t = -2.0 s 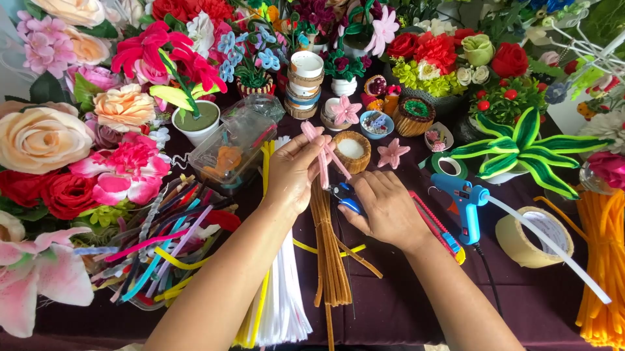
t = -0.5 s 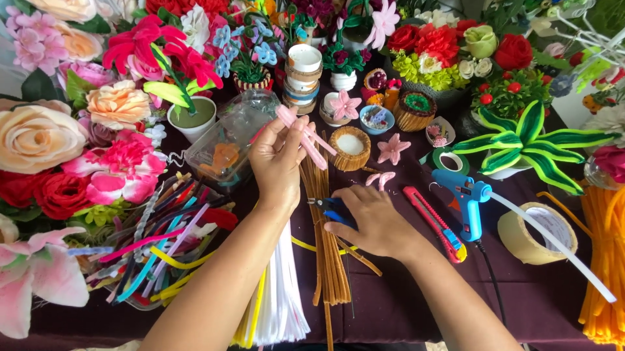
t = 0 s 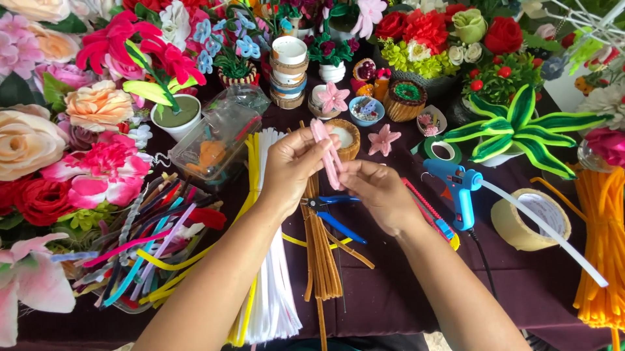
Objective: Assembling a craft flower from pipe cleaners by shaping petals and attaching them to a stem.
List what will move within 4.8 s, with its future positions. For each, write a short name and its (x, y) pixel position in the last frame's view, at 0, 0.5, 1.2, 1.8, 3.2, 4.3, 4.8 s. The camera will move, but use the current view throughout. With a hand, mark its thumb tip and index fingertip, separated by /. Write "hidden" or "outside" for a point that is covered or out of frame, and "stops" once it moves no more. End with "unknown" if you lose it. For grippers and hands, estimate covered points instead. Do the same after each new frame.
pink pipe cleaner petal bunch: (326, 152) (328, 155) (331, 174) (337, 168) (340, 158) (340, 161) (331, 161)
short pink pipe cleaner piece: hidden hidden (370, 143) (369, 219) stops
short pink pipe cleaner piece: hidden hidden hidden (372, 217) (372, 217) hidden (364, 198)
left hand: (331, 142)/(331, 126) (334, 145)/(335, 129) (338, 161)/(338, 143) (339, 152)/(340, 142) (341, 148)/(342, 138) (343, 149)/(343, 145) (333, 148)/(336, 136)
right hand: (338, 177)/(332, 167) (333, 185)/(333, 178) (372, 158)/(364, 164) (347, 168)/(342, 159) (342, 167)/(339, 170) (343, 172)/(338, 179) (361, 196)/(366, 197)

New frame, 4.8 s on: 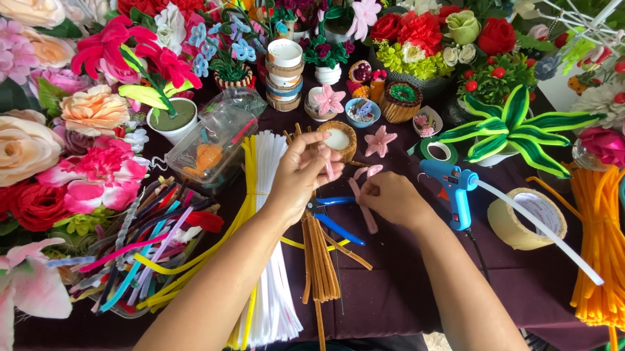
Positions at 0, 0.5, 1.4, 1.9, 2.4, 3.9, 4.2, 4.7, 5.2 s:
pink pipe cleaner petal bunch: (327, 164) (342, 181) (334, 154) (334, 158) hidden (330, 160) (316, 151) (318, 167) hidden
short pink pipe cleaner piece: (368, 216) (368, 216) (368, 216) (368, 216) (368, 216) (368, 216) (354, 211) (347, 184) (335, 183)
short pink pipe cleaner piece: (361, 200) (351, 183) (337, 187) (337, 168) (342, 159) hidden hidden hidden hidden
left hand: (329, 150)/(332, 138) (348, 171)/(347, 165) (342, 156)/(341, 148) (342, 154)/(341, 144) (342, 152)/(346, 148) (328, 145)/(328, 141) (312, 137)/(316, 131) (350, 158)/(353, 150) (338, 155)/(340, 154)
right hand: (358, 198)/(363, 198) (353, 181)/(349, 177) (342, 182)/(337, 178) (332, 171)/(331, 173) (341, 170)/(343, 174) (336, 175)/(334, 181) (350, 211)/(355, 205) (342, 179)/(346, 170) (340, 185)/(335, 179)

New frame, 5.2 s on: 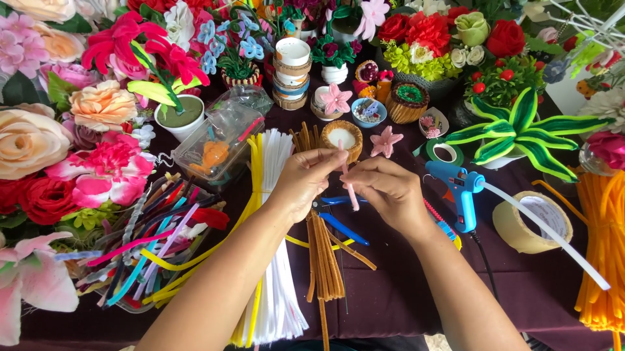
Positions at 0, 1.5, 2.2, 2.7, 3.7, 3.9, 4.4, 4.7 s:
pink pipe cleaner petal bunch: hidden (344, 160) (345, 160) (343, 157) (328, 164) (333, 152) stops
short pink pipe cleaner piece: (349, 181) hidden hidden hidden (358, 159) (366, 158) (364, 161) (362, 163)
left hand: (345, 154)/(347, 154) (346, 148)/(353, 154) (348, 153)/(350, 151) (350, 152)/(349, 144) (329, 147)/(343, 133) (333, 147)/(330, 115) (331, 144)/(329, 122) (330, 143)/(328, 121)
right hand: (346, 185)/(341, 178) (348, 166)/(340, 180) (341, 169)/(343, 165) (342, 170)/(349, 155) (361, 163)/(362, 160) (356, 167)/(358, 163) stops

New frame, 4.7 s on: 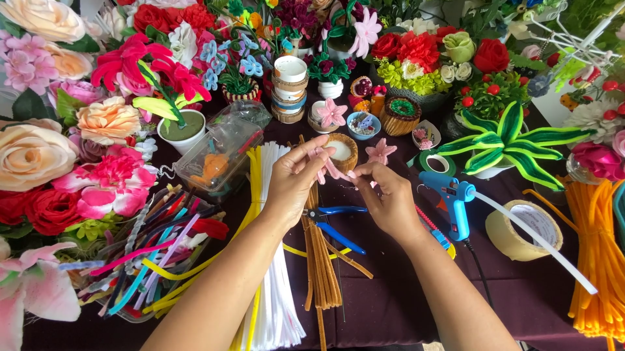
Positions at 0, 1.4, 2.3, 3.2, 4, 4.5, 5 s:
pink pipe cleaner petal bunch: (328, 166) (340, 170) (339, 172) (340, 174) (413, 149) (407, 150) (362, 170)
short pink pipe cleaner piece: (357, 174) (338, 224) (338, 224) (338, 224) (342, 228) (356, 188) (347, 182)
left hand: (326, 155)/(324, 134) (341, 170)/(348, 151) (338, 166)/(343, 151) (343, 170)/(345, 155) (342, 226)/(339, 220) (362, 196)/(357, 197) (346, 175)/(349, 178)
right hand: (353, 177)/(352, 176) (344, 179)/(345, 179) (348, 174)/(343, 172) (340, 183)/(343, 166) (401, 149)/(402, 157) (395, 148)/(397, 155) (354, 169)/(355, 175)

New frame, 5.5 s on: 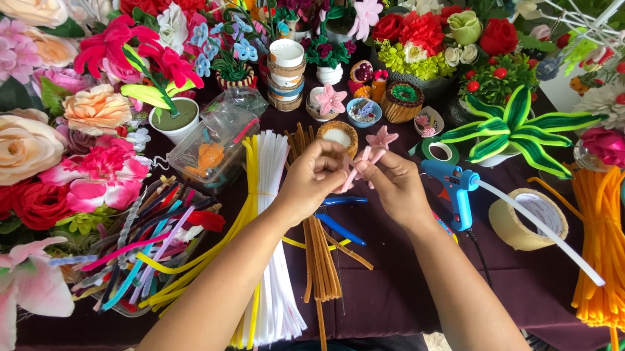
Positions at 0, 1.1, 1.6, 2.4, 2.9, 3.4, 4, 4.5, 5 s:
pink pipe cleaner petal bunch: (360, 165) (342, 161) (344, 165) (361, 164) (365, 160) (363, 160) (360, 157) (367, 172) (367, 174)
left hand: (345, 174)/(346, 153) (339, 155)/(343, 140) (341, 163)/(346, 148) (348, 171)/(354, 170) (367, 167)/(374, 167) (351, 171)/(357, 172) (347, 166)/(354, 176) (349, 172)/(356, 187) (352, 183)/(360, 196)
right hand: (356, 158)/(357, 165) (349, 166)/(351, 170) (349, 170)/(352, 165) (359, 162)/(360, 162) (359, 158)/(359, 166) (359, 155)/(358, 167) (364, 153)/(367, 154) (359, 173)/(348, 160) (360, 182)/(354, 177)

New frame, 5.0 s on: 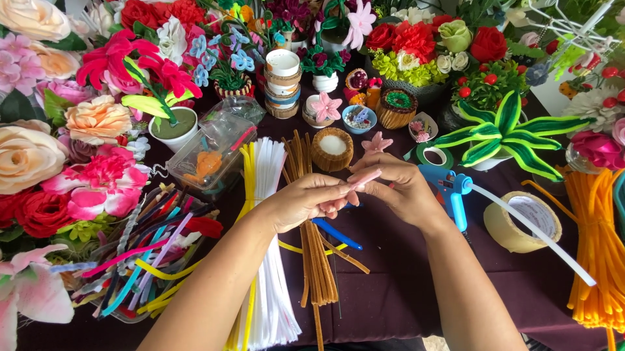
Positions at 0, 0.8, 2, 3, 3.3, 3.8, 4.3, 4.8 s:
pink pipe cleaner petal bunch: (361, 179) (355, 164) (359, 183) (352, 178) (347, 191) (342, 183) (339, 174) (339, 177)
left hand: (347, 188)/(355, 201) (342, 185)/(344, 196) (353, 183)/(358, 204) (351, 181)/(352, 174) (349, 184)/(345, 186) (339, 170)/(341, 172) (333, 167)/(335, 162) (339, 175)/(335, 161)
right hand: (355, 187)/(349, 183) (351, 177)/(349, 179) (356, 184)/(354, 179) (358, 182)/(357, 178) (356, 179)/(354, 178) (345, 174)/(343, 168) stops

